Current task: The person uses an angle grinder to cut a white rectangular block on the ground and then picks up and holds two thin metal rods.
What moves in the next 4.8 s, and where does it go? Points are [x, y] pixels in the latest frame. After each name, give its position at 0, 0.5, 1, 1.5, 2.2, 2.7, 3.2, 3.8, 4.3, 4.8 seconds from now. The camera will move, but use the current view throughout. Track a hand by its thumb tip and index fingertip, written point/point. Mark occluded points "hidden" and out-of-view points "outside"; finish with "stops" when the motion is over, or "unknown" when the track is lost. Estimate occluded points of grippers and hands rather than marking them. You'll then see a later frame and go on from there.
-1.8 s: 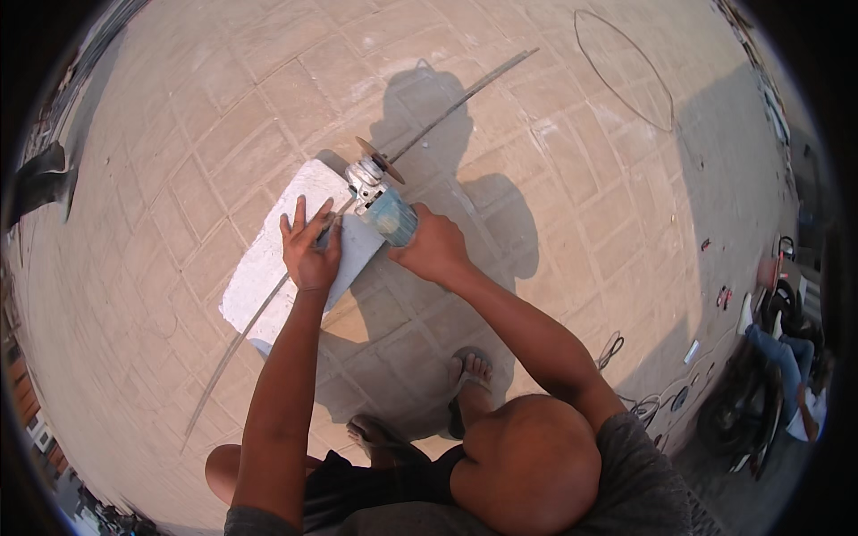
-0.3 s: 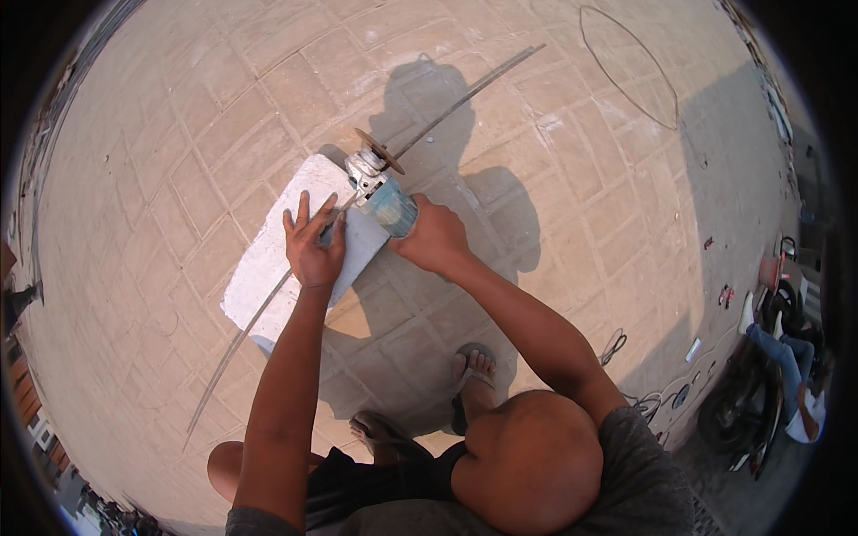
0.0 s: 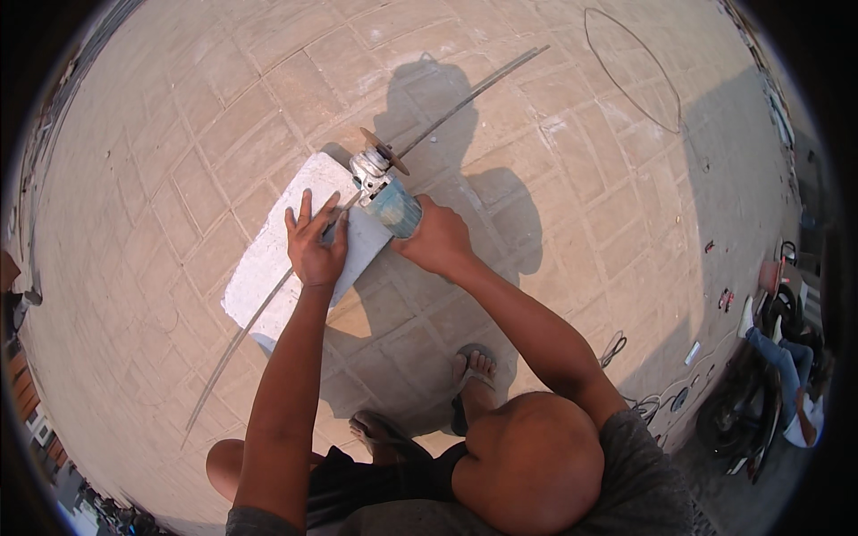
teal angle grinder: [390, 201] [419, 200] [487, 196] [469, 211] [409, 204] [396, 203] [388, 207] stops
long thin metal rod: [346, 206] [352, 200] [373, 158] [351, 185] [354, 188] [346, 199] stops
left hand: [342, 218]/[340, 201] [342, 218]/[338, 208] [392, 152]/[378, 132] [301, 251]/[300, 244] [328, 223]/[326, 217] stops
right hand: [396, 244]/[417, 208] [417, 250]/[438, 208] [474, 240]/[492, 211] [464, 253]/[482, 217] [415, 245]/[432, 210] [400, 245]/[417, 208] [392, 251]/[412, 210] stops

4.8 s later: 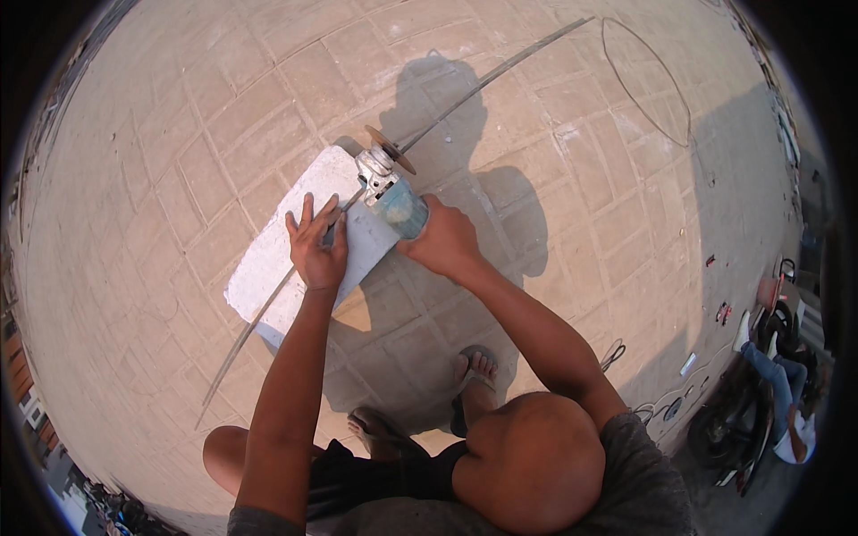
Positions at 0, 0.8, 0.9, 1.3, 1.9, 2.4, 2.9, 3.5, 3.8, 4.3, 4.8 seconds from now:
teal angle grinder: [397, 202] [397, 202] [397, 202] [396, 202] [398, 200] [430, 204] [496, 203] [482, 217] [451, 214] [397, 207] [387, 210]
long thin metal rod: [354, 200] [354, 200] [354, 200] [355, 198] [357, 194] [358, 191] [390, 155] [368, 172] [372, 175] [352, 201] [345, 208]
right hand: [402, 244]/[421, 209] [404, 243]/[421, 207] [404, 242]/[421, 207] [404, 243]/[420, 208] [403, 242]/[421, 206] [428, 250]/[448, 211] [480, 242]/[499, 211] [473, 255]/[490, 226] [449, 254]/[467, 219] [406, 249]/[423, 211] [397, 252]/[417, 213]

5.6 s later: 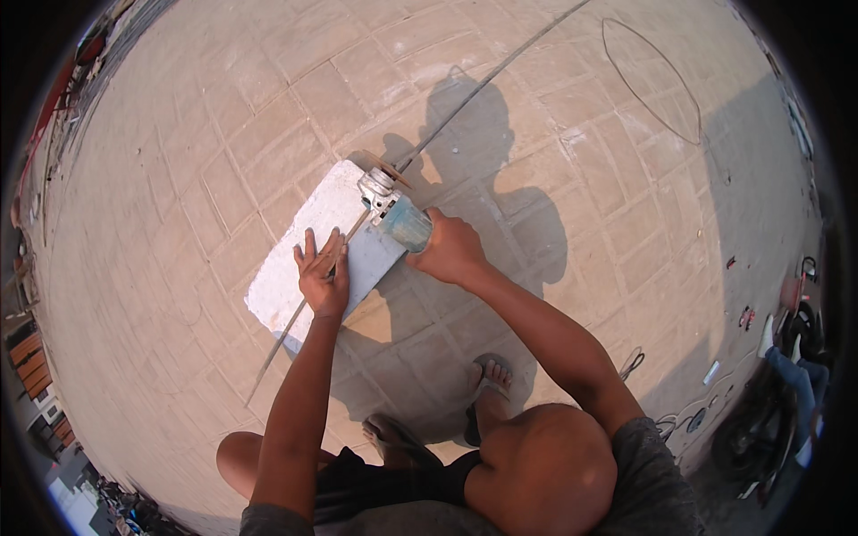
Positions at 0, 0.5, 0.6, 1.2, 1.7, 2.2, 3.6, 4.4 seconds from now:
teal angle grinder: [402, 220] [403, 219] [402, 219] [402, 219] [400, 218] [402, 218] [595, 277] [693, 352]
long thin metal rod: [362, 220] [360, 220] [361, 218] [364, 215] [364, 217] hidden [701, 437] [701, 437]
right hand: [415, 258]/[429, 222] [414, 257]/[431, 222] [414, 257]/[431, 219] [413, 259]/[432, 219] [412, 259]/[432, 221] [414, 259]/[431, 219] [577, 283]/[570, 278] [661, 381]/[675, 363]

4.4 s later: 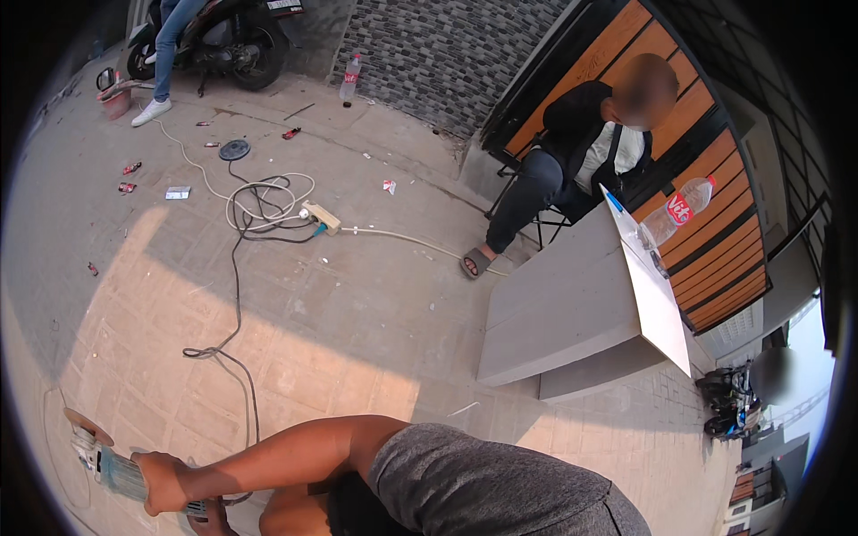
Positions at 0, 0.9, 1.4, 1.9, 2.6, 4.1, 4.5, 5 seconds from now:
teal angle grinder: [123, 473] [90, 409] [128, 361] [126, 371] hidden [179, 232] [308, 270] [361, 207]
left hand: [205, 494]/[194, 486] [194, 438]/[170, 426] [208, 415]/[192, 412] [212, 425]/[193, 422] [237, 366]/[222, 356] [267, 408]/[230, 368] [398, 303]/[385, 243] [220, 400]/[212, 397]
right hand: [155, 507]/[139, 473] [135, 471]/[116, 415] [132, 442]/[125, 416] [136, 459]/[124, 430] [144, 438]/[136, 408] [209, 314]/[207, 249] [306, 296]/[311, 267] [349, 218]/[365, 209]

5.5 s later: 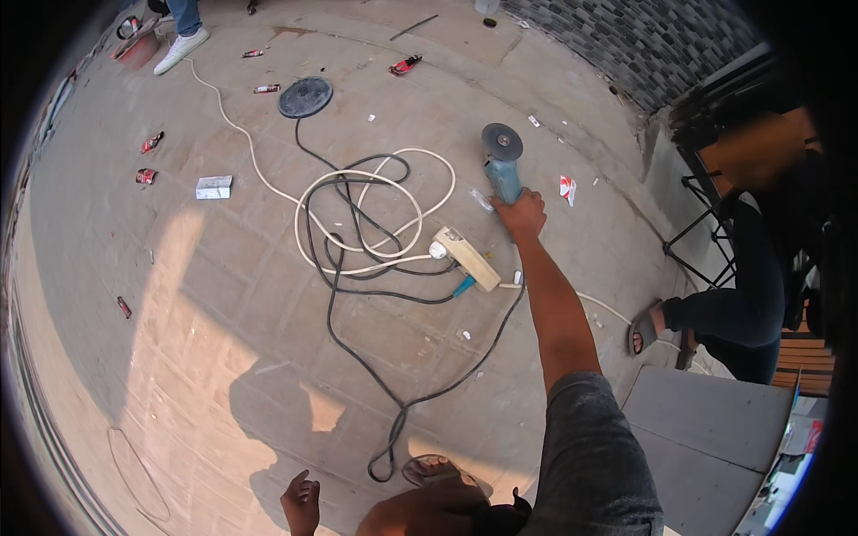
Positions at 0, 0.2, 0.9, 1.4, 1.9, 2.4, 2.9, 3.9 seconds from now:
long thin metal rod: [158, 527] [158, 527] [158, 527] [158, 527] [158, 527] [158, 527] [158, 527] outside
left hand: [315, 483]/[306, 471] [325, 482]/[315, 468] outside outside outside outside unknown
right hand: [488, 201]/[521, 193] [504, 220]/[543, 202] unknown

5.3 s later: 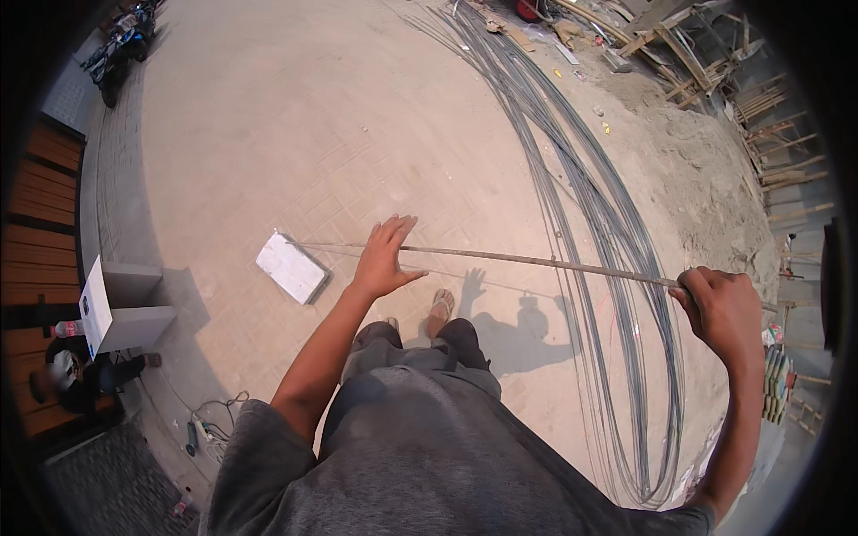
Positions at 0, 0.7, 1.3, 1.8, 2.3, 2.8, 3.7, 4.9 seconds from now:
long thin metal rod: [449, 252] [452, 200] [435, 146] [452, 131] [328, 141] [351, 174] [363, 178] [351, 194]
short thin metal rod: hidden hidden hidden hidden [644, 215] [512, 88] [468, 163] [491, 179]
left hand: [420, 271]/[411, 221] [422, 229]/[407, 228] [403, 155]/[377, 160] [417, 153]/[395, 168] [319, 138]/[298, 151] [393, 155]/[368, 161] [387, 174]/[355, 178] [321, 190]/[290, 197]
right hand: [676, 291]/[696, 291] [797, 252]/[804, 240] [738, 292]/[748, 300] [607, 228]/[606, 247] [674, 252]/[684, 266] [573, 148]/[577, 146] [507, 177]/[523, 179] [528, 202]/[546, 206]

